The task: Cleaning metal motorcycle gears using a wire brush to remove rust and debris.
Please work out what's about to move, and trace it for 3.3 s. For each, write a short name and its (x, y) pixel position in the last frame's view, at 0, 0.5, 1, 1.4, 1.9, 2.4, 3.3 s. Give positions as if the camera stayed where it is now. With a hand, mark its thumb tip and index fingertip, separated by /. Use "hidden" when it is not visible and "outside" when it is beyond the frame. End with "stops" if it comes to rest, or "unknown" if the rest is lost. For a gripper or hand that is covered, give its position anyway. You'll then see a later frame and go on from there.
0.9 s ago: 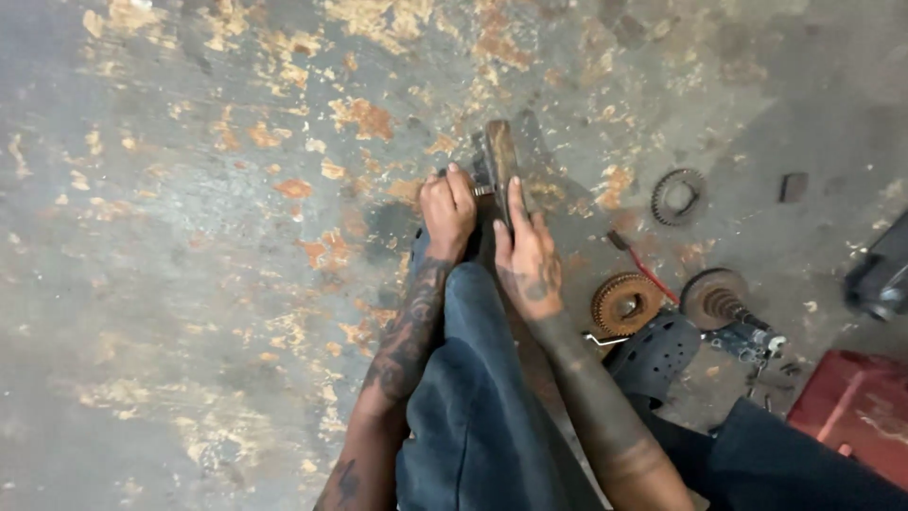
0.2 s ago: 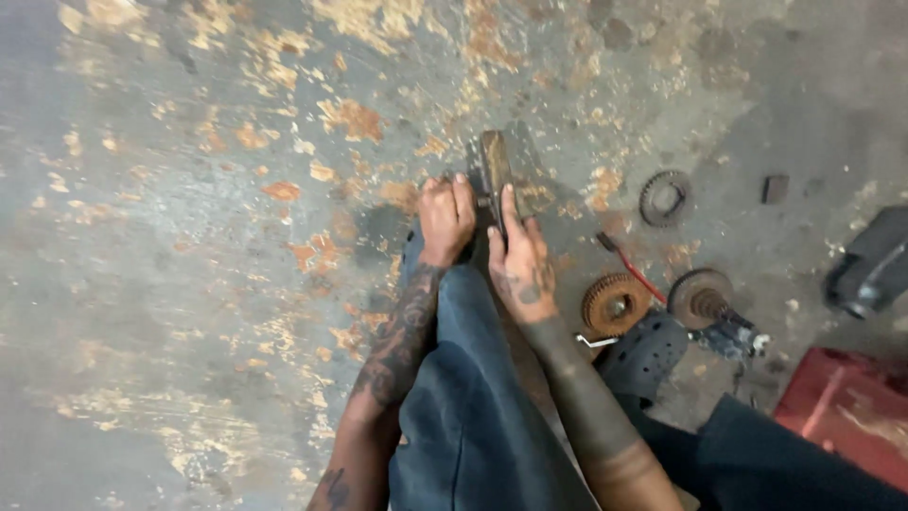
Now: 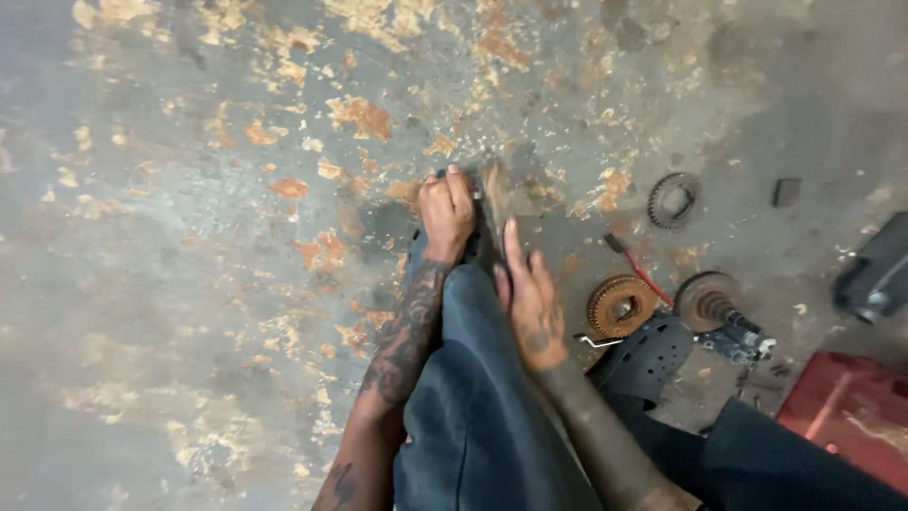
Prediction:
wooden wire brush: (501, 216) (500, 216) (494, 189) (491, 185) (499, 170) (510, 216) (513, 205)
left hand: (456, 170)/(463, 194) (460, 174)/(463, 201) (459, 174)/(466, 194) (454, 175)/(454, 180) (462, 175)/(467, 193) (452, 170)/(461, 178) (454, 176)/(454, 172)
right hand: (496, 261)/(513, 214) (498, 263)/(514, 217) (489, 243)/(505, 196) (486, 240)/(503, 192) (495, 228)/(511, 180) (502, 257)/(520, 209) (506, 255)/(526, 208)

